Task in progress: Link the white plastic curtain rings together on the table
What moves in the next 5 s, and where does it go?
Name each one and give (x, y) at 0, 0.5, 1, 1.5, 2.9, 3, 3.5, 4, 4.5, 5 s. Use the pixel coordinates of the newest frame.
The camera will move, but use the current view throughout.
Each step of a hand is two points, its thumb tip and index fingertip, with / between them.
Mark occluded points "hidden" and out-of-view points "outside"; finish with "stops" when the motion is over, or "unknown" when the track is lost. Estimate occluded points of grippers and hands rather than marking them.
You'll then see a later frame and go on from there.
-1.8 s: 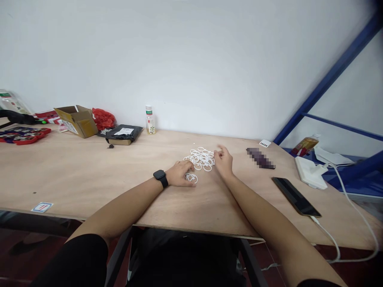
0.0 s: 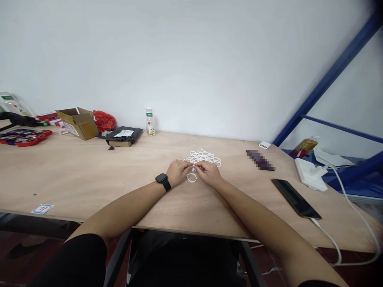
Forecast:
pile of white curtain rings: (202, 156) (202, 156) (202, 156) (202, 156) (198, 158) (198, 160) (198, 163) (195, 178) (196, 185) (197, 184)
white plastic curtain ring: (194, 167) (193, 168) (195, 164) (207, 163) hidden hidden hidden hidden hidden hidden
white plastic curtain ring: (191, 178) (191, 178) (191, 178) (191, 178) (194, 165) (192, 172) hidden hidden hidden hidden
left hand: (193, 166)/(195, 166) (193, 167)/(194, 168) (193, 167)/(193, 162) (186, 175)/(189, 173) (191, 164)/(195, 159) (192, 166)/(193, 156) (195, 171)/(190, 156) (193, 169)/(191, 160) (195, 171)/(197, 170) (194, 172)/(194, 170)
right hand: (195, 166)/(193, 166) (196, 167)/(194, 168) (198, 164)/(196, 163) (205, 159)/(202, 157) (202, 160)/(198, 158) (206, 156)/(203, 152) (197, 152)/(199, 150) unknown

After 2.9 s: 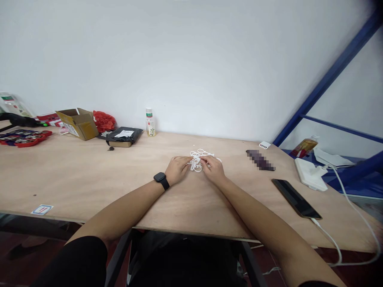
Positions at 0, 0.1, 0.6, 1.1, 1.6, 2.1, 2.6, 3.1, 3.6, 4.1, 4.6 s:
pile of white curtain rings: (198, 158) (198, 160) (198, 163) (195, 178) (196, 185) stops
white plastic curtain ring: hidden hidden hidden hidden hidden hidden (198, 168) (207, 159) (197, 166) (193, 161) (194, 165)
left hand: (191, 164)/(195, 159) (192, 166)/(193, 156) (195, 171)/(190, 156) (194, 169)/(192, 160) (195, 171)/(197, 170) (194, 172)/(194, 170) (194, 173)/(193, 171) (193, 173)/(193, 171) (197, 173)/(198, 163) (192, 164)/(192, 163) (193, 165)/(190, 167)
right hand: (202, 160)/(198, 158) (206, 156)/(203, 152) (197, 152)/(199, 150) unknown

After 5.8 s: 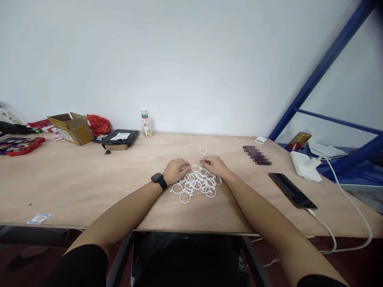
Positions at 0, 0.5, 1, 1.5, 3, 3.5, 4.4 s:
white plastic curtain ring: (196, 168) (196, 168) (191, 164) (193, 165) (203, 156) (206, 157) (206, 157)
white plastic curtain ring: hidden hidden hidden hidden (184, 171) (183, 171) (187, 164)
left hand: (190, 168)/(190, 167) (191, 165)/(192, 163) (192, 165)/(188, 168) (194, 168)/(188, 169) (186, 170)/(185, 168) (183, 170)/(184, 171) (185, 161)/(189, 160)
right hand: (203, 163)/(199, 161) (198, 165)/(191, 164) (195, 165)/(192, 162) (197, 165)/(194, 164) (206, 159)/(203, 152) (205, 161)/(202, 161) (191, 169)/(189, 166)

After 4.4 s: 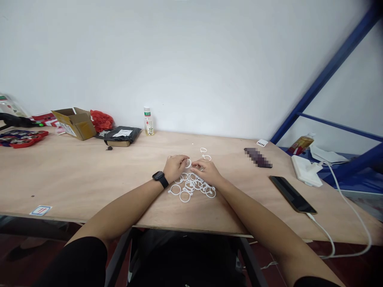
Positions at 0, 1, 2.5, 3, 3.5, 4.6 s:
white plastic curtain ring: (188, 163) (195, 164) (202, 160) hidden hidden hidden
white plastic curtain ring: hidden hidden (177, 164) (194, 166) (194, 166) (202, 158)
left hand: (186, 160)/(190, 159) (190, 163)/(191, 160) (176, 162)/(178, 162) (192, 167)/(193, 168) (193, 168)/(193, 168) (182, 172)/(187, 170)
right hand: (191, 168)/(190, 165) (193, 168)/(193, 169) (200, 160)/(199, 160) (194, 166)/(190, 165) (197, 168)/(192, 166) (206, 157)/(205, 152)

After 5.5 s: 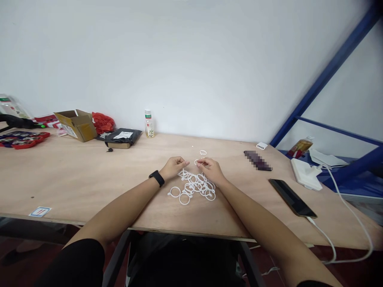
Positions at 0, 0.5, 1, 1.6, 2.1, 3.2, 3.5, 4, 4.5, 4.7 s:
white plastic curtain ring: (183, 170) (194, 166) (196, 169) (201, 161) hidden hidden hidden hidden hidden hidden
white plastic curtain ring: hidden hidden hidden (185, 174) (187, 168) (193, 171) (199, 159) (194, 162) stops
left hand: (190, 161)/(184, 167) (192, 164)/(190, 163) (196, 170)/(194, 169) (184, 169)/(185, 167) (187, 164)/(186, 166) (192, 166)/(193, 169) (189, 167)/(190, 164) (187, 168)/(186, 169) (186, 168)/(186, 173) (186, 169)/(186, 174)
right hand: (198, 164)/(197, 162) (195, 167)/(192, 166) (199, 169)/(194, 171) (206, 163)/(200, 156) (194, 171)/(189, 167) (199, 171)/(193, 171) (202, 162)/(197, 155) (198, 166)/(195, 161) (191, 175)/(188, 172) (193, 175)/(188, 173)

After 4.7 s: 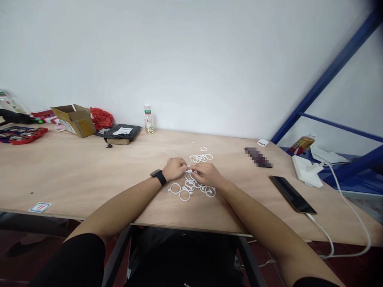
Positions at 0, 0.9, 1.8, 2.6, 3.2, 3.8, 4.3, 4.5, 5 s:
white plastic curtain ring: (189, 169) (191, 169) (198, 159) hidden hidden hidden hidden hidden hidden
white plastic curtain ring: hidden hidden (189, 167) (189, 169) (191, 170) (198, 158) hidden hidden hidden
left hand: (186, 165)/(186, 170) (189, 168)/(186, 172) (189, 165)/(188, 167) (186, 165)/(187, 170) (189, 168)/(188, 173) (194, 174)/(195, 171) (189, 166)/(188, 168) stops
right hand: (192, 172)/(188, 169) (197, 171)/(191, 172) (198, 163)/(194, 159) (195, 171)/(187, 169) (196, 170)/(189, 172) (200, 161)/(197, 155) (196, 168)/(190, 163) (193, 171)/(187, 167) (194, 172)/(188, 172)

